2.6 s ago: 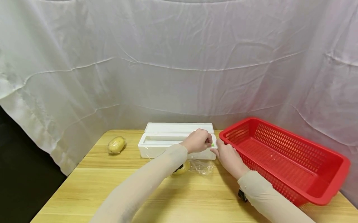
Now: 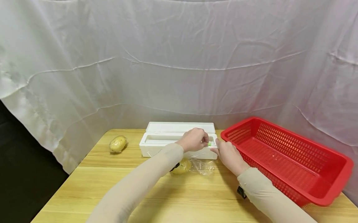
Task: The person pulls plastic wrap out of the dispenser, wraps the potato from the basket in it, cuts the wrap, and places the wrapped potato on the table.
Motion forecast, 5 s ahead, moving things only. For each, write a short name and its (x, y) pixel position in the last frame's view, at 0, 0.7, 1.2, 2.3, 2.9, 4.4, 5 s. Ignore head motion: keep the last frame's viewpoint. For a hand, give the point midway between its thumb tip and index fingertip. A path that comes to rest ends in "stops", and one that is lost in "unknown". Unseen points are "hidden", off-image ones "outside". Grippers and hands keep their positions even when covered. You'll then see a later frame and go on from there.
green slide cutter: (209, 144) (208, 144) (208, 143) (206, 144) (206, 144) (203, 143) (195, 143)
left hand: (208, 144) (207, 145) (208, 145) (205, 145) (205, 146) (202, 145) (193, 145)

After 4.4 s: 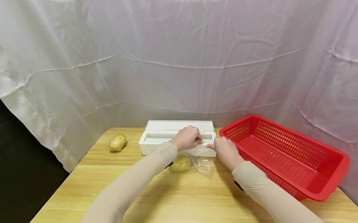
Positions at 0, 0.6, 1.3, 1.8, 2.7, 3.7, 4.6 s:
clear plastic wrap sheet: (192, 161) (192, 161) (192, 161) (192, 161) (192, 161) (192, 161) (170, 156)
green slide cutter: (202, 141) (194, 141) (180, 140) (172, 139) (154, 139) (143, 139) hidden
left hand: (201, 143) (193, 143) (181, 142) (172, 141) (154, 139) (144, 140) (150, 142)

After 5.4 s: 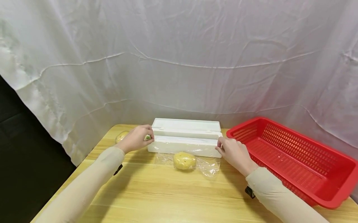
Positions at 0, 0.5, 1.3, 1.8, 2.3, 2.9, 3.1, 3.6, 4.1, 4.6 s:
yellow potato: (185, 161) (185, 161) (185, 161) (185, 161) (185, 161) (185, 161) (183, 161) (184, 162) (185, 167) (187, 172)
clear plastic wrap sheet: (187, 159) (187, 160) (186, 162) (187, 163) (187, 162) (186, 163) (184, 162) (186, 163) (188, 170) (190, 178)
left hand: (155, 141) (153, 145) (150, 159) (152, 164) (153, 162) (161, 158) (174, 158) (181, 161) (181, 164) (182, 166)
right hand: (219, 148) (220, 153) (221, 168) (222, 172) (223, 170) (200, 158) (192, 159) (190, 163) (192, 165) (194, 172)

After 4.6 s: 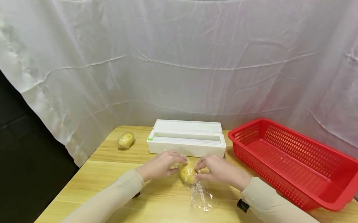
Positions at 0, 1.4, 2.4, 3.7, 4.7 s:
clear plastic wrap sheet: (192, 180) (189, 186) (189, 188) (188, 186) (188, 179)
left hand: (184, 167) (181, 174) (182, 206) (181, 198) (181, 182)
right hand: (195, 173) (198, 179) (210, 214) (202, 208) (199, 184)

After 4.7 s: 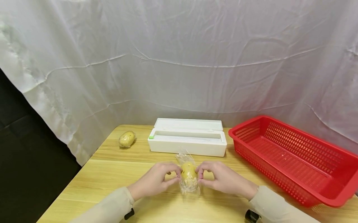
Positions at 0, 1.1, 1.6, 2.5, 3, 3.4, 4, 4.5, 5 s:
left hand: (181, 179) (182, 169) (182, 168) (188, 178) (187, 177) (188, 177) (187, 177) (184, 176) (185, 173)
right hand: (200, 182) (199, 168) (198, 168) (198, 169) (197, 168) (191, 172) (191, 173) (195, 178) (194, 182)

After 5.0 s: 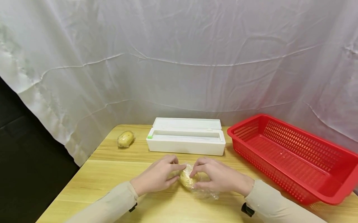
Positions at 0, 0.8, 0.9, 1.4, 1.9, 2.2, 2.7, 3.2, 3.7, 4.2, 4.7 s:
clear plastic wrap sheet: (192, 182) (188, 186) (189, 187) (189, 187) (190, 188) (189, 188) (189, 188) (187, 188) (186, 185) (186, 179) (185, 176)
left hand: (183, 172) (182, 176) (182, 183) (187, 206) (187, 206) (185, 205) (184, 202) (182, 200) (178, 191) (179, 183) (181, 178)
right hand: (193, 182) (193, 184) (192, 185) (195, 187) (203, 218) (202, 215) (201, 210) (201, 207) (198, 195) (198, 186) (196, 177)

